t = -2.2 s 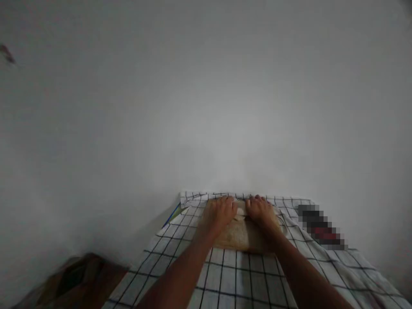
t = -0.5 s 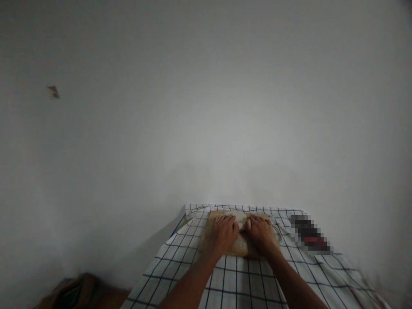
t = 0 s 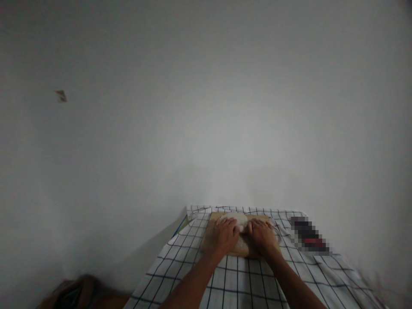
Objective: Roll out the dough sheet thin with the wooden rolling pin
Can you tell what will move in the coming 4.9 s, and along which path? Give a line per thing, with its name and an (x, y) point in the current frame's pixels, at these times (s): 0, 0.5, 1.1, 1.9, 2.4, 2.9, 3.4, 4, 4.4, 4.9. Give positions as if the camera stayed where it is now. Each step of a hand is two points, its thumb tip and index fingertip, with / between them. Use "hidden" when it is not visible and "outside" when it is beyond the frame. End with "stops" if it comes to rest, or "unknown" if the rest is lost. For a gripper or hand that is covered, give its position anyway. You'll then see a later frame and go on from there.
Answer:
wooden rolling pin: (243, 229) (243, 225) (243, 223) (243, 223) stops
left hand: (237, 227)/(238, 221) (238, 221)/(238, 218) (238, 216)/(237, 216) stops
right hand: (250, 226)/(249, 229) (250, 220)/(249, 222) (250, 216)/(251, 218) (250, 212)/(251, 215) stops

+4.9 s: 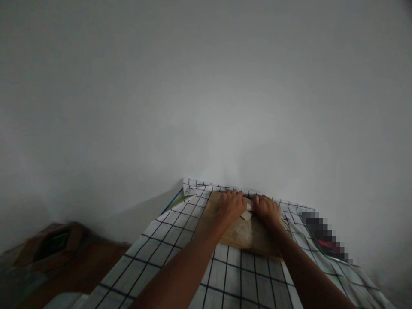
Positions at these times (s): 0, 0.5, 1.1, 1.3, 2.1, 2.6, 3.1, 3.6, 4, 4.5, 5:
wooden rolling pin: (249, 207) (250, 209) (250, 216) (249, 220) (249, 211) (249, 204) (251, 206) (253, 212) (253, 213) (252, 212) (252, 209)
left hand: (242, 199)/(241, 198) (244, 203)/(244, 202) (246, 217)/(248, 208) (246, 223)/(249, 212) unknown
right hand: (258, 202)/(257, 202) (258, 206)/(256, 206) (260, 217)/(257, 217) (260, 223)/(258, 221) (260, 206)/(257, 207) (256, 192)/(257, 198) (257, 199)/(256, 200) (261, 208)/(258, 209) (262, 211)/(258, 212) (261, 207)/(258, 209) (261, 205)/(259, 207)

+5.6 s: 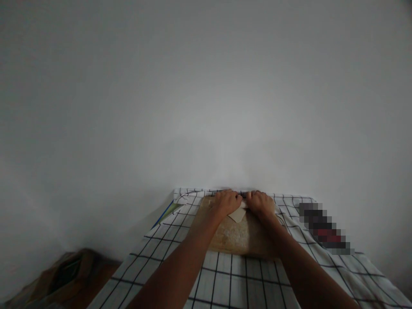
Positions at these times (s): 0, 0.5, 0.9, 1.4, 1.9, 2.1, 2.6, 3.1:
wooden rolling pin: (244, 205) (245, 209) (245, 209) (247, 212) (247, 211) (247, 212) (247, 211) (248, 216)
left hand: (237, 197)/(235, 199) (239, 202)/(238, 202) (240, 206)/(240, 204) (241, 207)/(241, 206) (241, 207)/(242, 206) (241, 207)/(241, 206) (242, 207)/(242, 205) (244, 216)/(243, 208)
right hand: (250, 195)/(252, 199) (251, 200)/(252, 205) (252, 205)/(252, 207) (253, 207)/(252, 208) (252, 206)/(252, 208) (253, 206)/(253, 208) (253, 205)/(252, 208) (254, 215)/(252, 214)

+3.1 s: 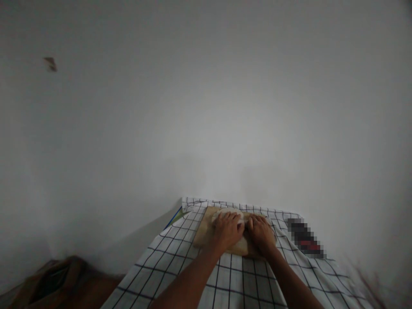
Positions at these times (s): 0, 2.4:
left hand: (242, 224)/(242, 218) (236, 206)/(233, 210)
right hand: (251, 223)/(249, 224) (248, 209)/(249, 213)

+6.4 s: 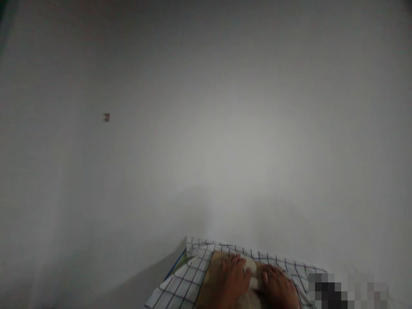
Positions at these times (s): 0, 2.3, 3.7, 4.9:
wooden rolling pin: (254, 283) (256, 275) (259, 295) (257, 279)
left hand: (249, 271)/(248, 264) (250, 258)/(247, 256) (256, 295)/(255, 284) (253, 262)/(252, 260)
right hand: (270, 285)/(262, 278) (269, 268)/(265, 267) (271, 301)/(269, 295) (269, 267)/(266, 268)

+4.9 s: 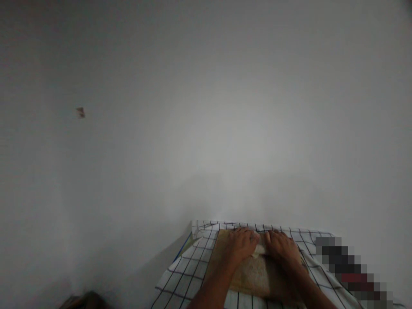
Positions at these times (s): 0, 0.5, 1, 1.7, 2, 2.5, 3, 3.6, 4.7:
wooden rolling pin: (261, 250) (259, 243) (258, 238) (261, 244) (261, 247) (263, 254) (264, 260) (264, 251) (260, 241)
left hand: (256, 236)/(255, 234) (255, 225)/(249, 231) (251, 220)/(247, 226) (250, 233)/(251, 231) (252, 239)/(253, 234) (257, 251)/(259, 246) (263, 270)/(263, 253) (261, 248)/(260, 243) (257, 227)/(252, 232)

